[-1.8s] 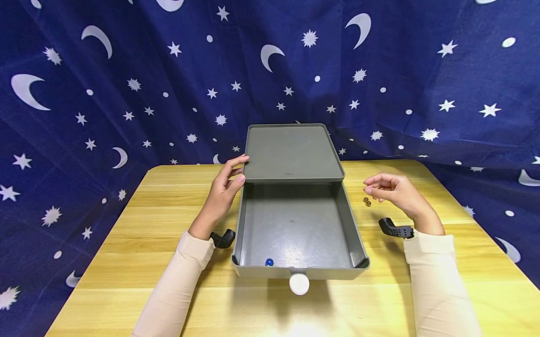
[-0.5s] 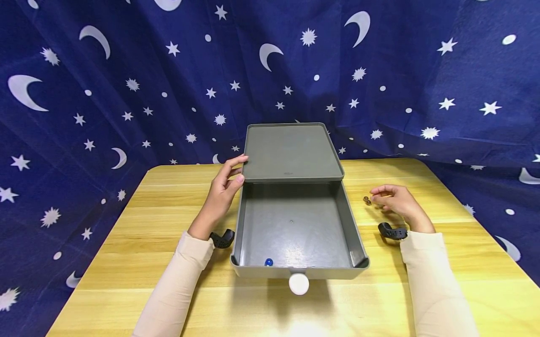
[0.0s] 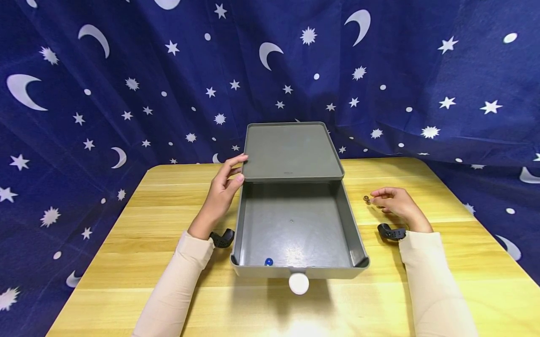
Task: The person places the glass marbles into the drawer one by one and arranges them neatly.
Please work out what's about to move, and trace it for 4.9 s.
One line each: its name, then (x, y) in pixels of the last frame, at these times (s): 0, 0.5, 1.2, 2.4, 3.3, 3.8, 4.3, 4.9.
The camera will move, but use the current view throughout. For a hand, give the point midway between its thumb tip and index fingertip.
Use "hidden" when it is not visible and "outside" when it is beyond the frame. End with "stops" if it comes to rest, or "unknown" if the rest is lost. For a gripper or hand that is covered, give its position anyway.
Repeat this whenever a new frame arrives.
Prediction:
amber glass marble: (369, 202) (369, 202) (369, 202) (372, 204) (376, 198) (374, 195) (373, 192) (371, 190)

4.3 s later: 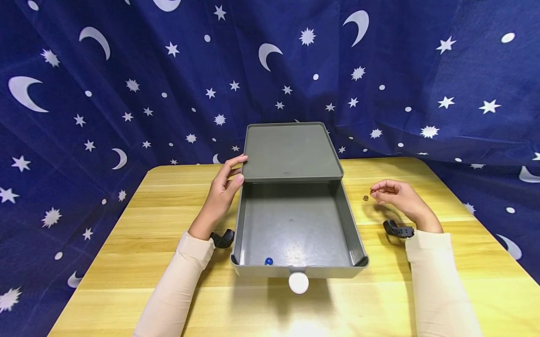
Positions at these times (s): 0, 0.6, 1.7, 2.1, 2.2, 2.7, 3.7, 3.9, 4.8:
amber glass marble: (372, 192) (370, 189) (365, 184) (364, 183) (364, 183) (362, 183) (357, 189) (356, 191) (342, 201)
right hand: (382, 195) (379, 193) (376, 187) (374, 186) (374, 186) (373, 186) (367, 192) (366, 194) (349, 204)

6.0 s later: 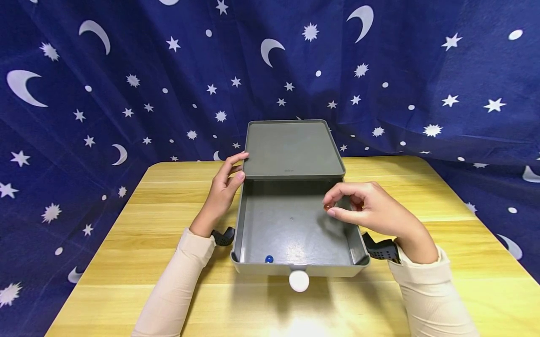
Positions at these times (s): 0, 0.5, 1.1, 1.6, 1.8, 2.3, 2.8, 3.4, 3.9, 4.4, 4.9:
amber glass marble: (327, 208) (312, 246) hidden hidden hidden hidden hidden hidden hidden hidden hidden
right hand: (335, 212) (335, 212) (336, 212) (346, 206) (350, 203) (361, 196) (366, 192) (371, 180) (377, 173) (378, 175) (378, 180)

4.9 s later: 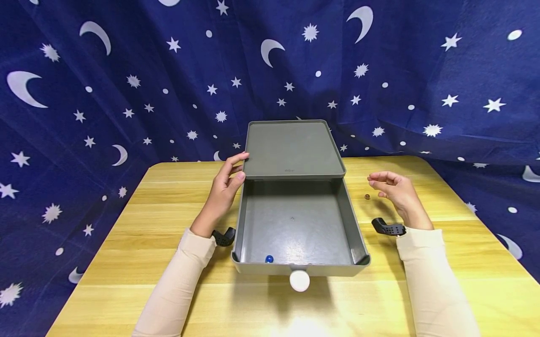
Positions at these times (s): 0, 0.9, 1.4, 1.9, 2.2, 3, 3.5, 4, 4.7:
brown glass marble: (367, 197) (367, 197) (367, 197) (367, 197) (367, 195) (367, 195) (367, 193) (366, 189) (363, 184)
right hand: (378, 180) (375, 189) (373, 191) (374, 195) (375, 196) (374, 197) (375, 195) (375, 191) (371, 187)

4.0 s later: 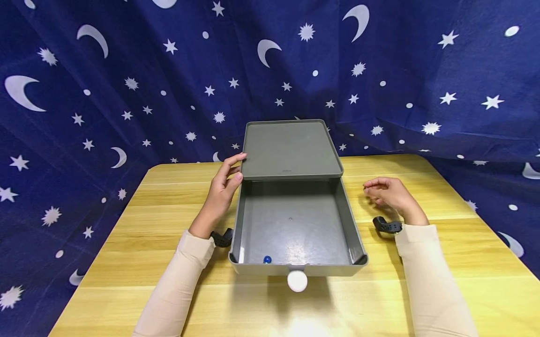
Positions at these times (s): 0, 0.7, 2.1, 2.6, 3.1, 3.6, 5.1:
brown glass marble: (364, 188) (361, 183) (359, 182) (358, 184) (352, 189) (346, 198) (322, 210)
right hand: (374, 190) (369, 186) (367, 183) (368, 188) (363, 193) (356, 200) (329, 214)

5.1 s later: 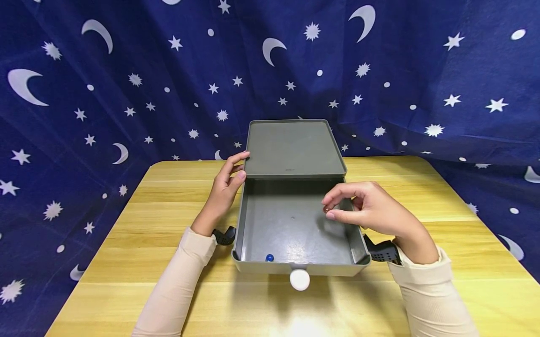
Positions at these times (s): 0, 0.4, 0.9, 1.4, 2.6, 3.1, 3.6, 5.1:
brown glass marble: (326, 210) (326, 210) (314, 240) (314, 240) hidden hidden hidden hidden
right hand: (333, 214) (332, 214) (333, 213) (334, 213) (353, 254) (335, 280) (317, 305) (311, 292)

